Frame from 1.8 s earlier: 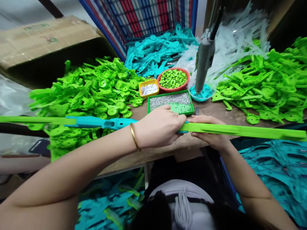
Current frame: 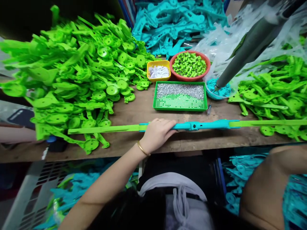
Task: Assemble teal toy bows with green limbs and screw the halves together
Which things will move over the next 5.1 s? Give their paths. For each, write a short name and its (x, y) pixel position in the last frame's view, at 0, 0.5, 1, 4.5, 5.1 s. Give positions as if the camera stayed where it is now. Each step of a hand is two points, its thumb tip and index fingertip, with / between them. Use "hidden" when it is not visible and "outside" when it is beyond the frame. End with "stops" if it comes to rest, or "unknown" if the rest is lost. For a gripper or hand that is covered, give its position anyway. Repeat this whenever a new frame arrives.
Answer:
assembled teal toy bow with green limbs: (193, 126) (194, 124) (200, 126) (122, 154) (98, 156)
left hand: (178, 130)/(178, 124) (112, 132)/(96, 125) (144, 138)/(140, 133) (92, 173)/(96, 158) (100, 157)/(92, 149)

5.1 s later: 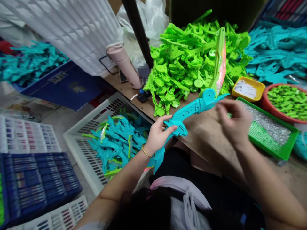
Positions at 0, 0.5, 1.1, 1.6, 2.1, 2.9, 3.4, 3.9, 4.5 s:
assembled teal toy bow with green limbs: (175, 125) (185, 128) (184, 129) (151, 136) (106, 144) hidden hidden hidden hidden
teal bow half with LED wires: hidden hidden hidden hidden hidden hidden outside outside (224, 168)
left hand: (178, 127)/(172, 117) (188, 130)/(184, 118) (187, 133)/(183, 123) (148, 142)/(139, 132) (117, 147)/(115, 142) unknown
right hand: (226, 103)/(223, 101) (206, 117)/(205, 117) (202, 118)/(202, 118) (174, 129)/(173, 123) (214, 148)/(213, 143) outside outside outside (264, 172)/(257, 165)

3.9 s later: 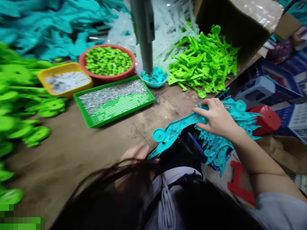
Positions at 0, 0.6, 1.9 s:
teal bow half with LED wires: (201, 117) (142, 155) (128, 139)
right hand: (196, 123)/(192, 111) (157, 119)/(154, 119) (143, 117)/(142, 111)

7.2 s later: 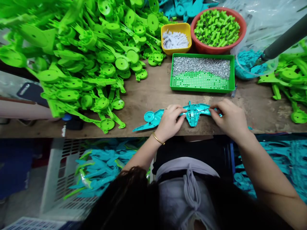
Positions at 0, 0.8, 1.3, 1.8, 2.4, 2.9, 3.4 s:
teal bow half with LED wires: (192, 114) (194, 114) (193, 114) (193, 115) (190, 115) (189, 117) (195, 125)
left hand: (185, 115)/(187, 113) (186, 115)/(187, 115) (187, 118)/(186, 115) (187, 119)/(186, 116) (173, 114)/(173, 116) (172, 112)/(171, 114) (161, 102)/(160, 105)
right hand: (211, 110)/(210, 110) (207, 111)/(206, 112) (206, 107)/(206, 107) (197, 114)/(197, 116) (199, 122)/(194, 120) (200, 122)/(194, 120) (224, 104)/(216, 96)

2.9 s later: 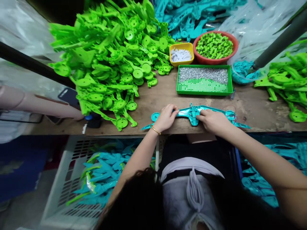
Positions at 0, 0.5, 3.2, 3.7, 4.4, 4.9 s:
teal bow half with LED wires: (193, 114) (197, 117) (225, 111) stops
left hand: (178, 111)/(177, 113) (169, 102)/(168, 105) (117, 131)/(119, 116) (122, 121)/(116, 111) (187, 124)/(185, 115) (188, 124)/(186, 115)
right hand: (203, 120)/(198, 119) (222, 100)/(216, 96) (200, 100)/(198, 98) unknown

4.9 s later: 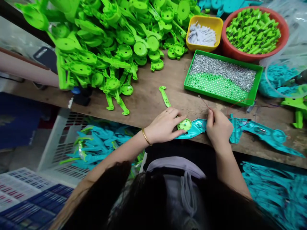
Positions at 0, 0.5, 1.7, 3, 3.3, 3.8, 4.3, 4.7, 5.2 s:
green bow limb half with round end: (173, 112) (168, 113) (162, 107) (167, 110) (167, 110) (167, 111) stops
left hand: (187, 130)/(187, 118) (167, 116)/(167, 111) (155, 101)/(157, 103) (160, 112)/(167, 107) (160, 112)/(168, 107) (165, 108)/(166, 108) stops
right hand: (210, 112)/(208, 110) (188, 117)/(188, 110) (166, 118)/(165, 115) (172, 111)/(170, 112) (170, 110)/(171, 110) (173, 114)/(174, 116) (175, 115)/(176, 116) (173, 114)/(176, 116) (171, 116)/(175, 116)

